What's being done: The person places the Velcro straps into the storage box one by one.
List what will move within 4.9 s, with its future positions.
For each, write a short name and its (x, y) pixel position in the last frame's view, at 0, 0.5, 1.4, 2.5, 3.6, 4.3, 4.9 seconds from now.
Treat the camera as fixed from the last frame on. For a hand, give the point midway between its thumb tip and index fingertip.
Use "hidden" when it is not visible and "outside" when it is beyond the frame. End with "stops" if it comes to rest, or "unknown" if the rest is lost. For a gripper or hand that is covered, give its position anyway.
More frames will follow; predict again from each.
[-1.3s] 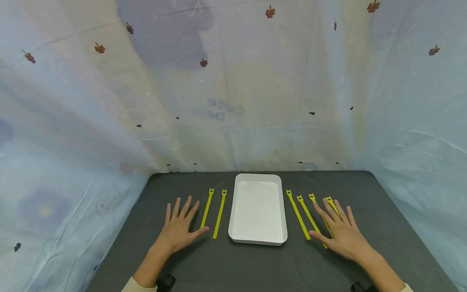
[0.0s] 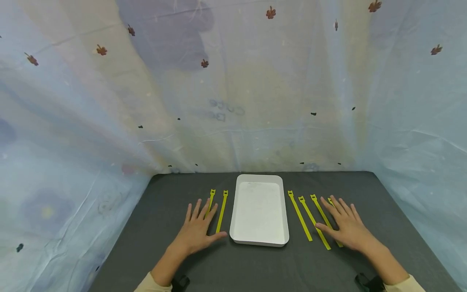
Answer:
yellow Velcro strap: (331, 202) (331, 202) (331, 202) (347, 224) (350, 225) (343, 214) (325, 209)
left hand: (218, 220) (227, 220) (239, 221) (242, 221) unknown
right hand: (317, 213) (319, 207) (324, 202) (335, 209) (334, 210) (328, 198) (314, 189)

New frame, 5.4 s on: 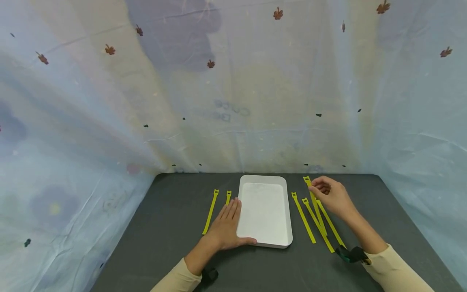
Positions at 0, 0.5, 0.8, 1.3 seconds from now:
yellow Velcro strap: (317, 208) (298, 203) (288, 202) (278, 196)
right hand: (308, 188) (295, 185) (285, 183) (276, 180)

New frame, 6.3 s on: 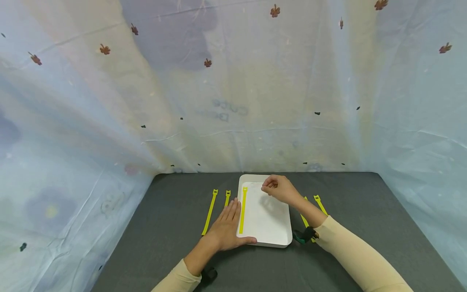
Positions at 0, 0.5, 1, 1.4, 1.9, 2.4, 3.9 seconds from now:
yellow Velcro strap: (323, 208) (323, 208) (323, 208) (323, 208) (323, 208) (323, 208) (336, 225)
right hand: (260, 189) (272, 192) (287, 194) (302, 195) (315, 196) (319, 203) (320, 206)

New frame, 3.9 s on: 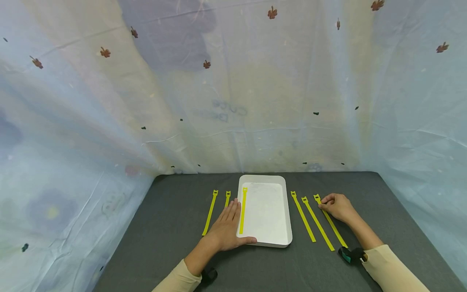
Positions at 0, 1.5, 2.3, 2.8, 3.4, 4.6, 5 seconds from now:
yellow Velcro strap: (331, 222) (331, 216) (321, 207) (308, 203) (297, 199) (278, 198) (270, 200)
right hand: (320, 206) (318, 198) (314, 186) (305, 182) (295, 179) (277, 179) (269, 181)

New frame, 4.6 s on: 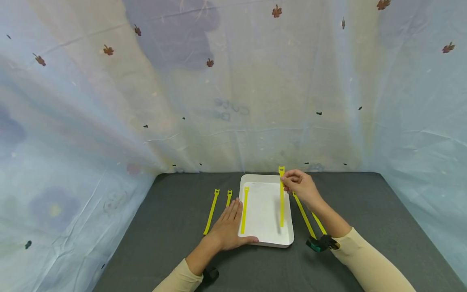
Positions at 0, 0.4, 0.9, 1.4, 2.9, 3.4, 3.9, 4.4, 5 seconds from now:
yellow Velcro strap: (282, 198) (274, 200) (262, 202) (256, 205) (251, 210) stops
right hand: (279, 179) (272, 181) (262, 185) (255, 188) (251, 194) stops

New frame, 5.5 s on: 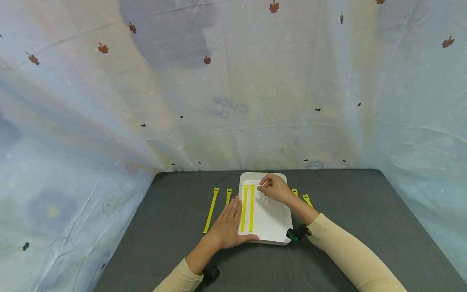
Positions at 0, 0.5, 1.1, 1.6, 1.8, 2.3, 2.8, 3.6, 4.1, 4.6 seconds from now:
yellow Velcro strap: (308, 200) (308, 200) (308, 200) (308, 200) (308, 200) (308, 200) (308, 200) (321, 222) (321, 221) (324, 220)
right hand: (257, 188) (266, 188) (281, 187) (293, 188) (298, 190) (305, 198) (307, 201) stops

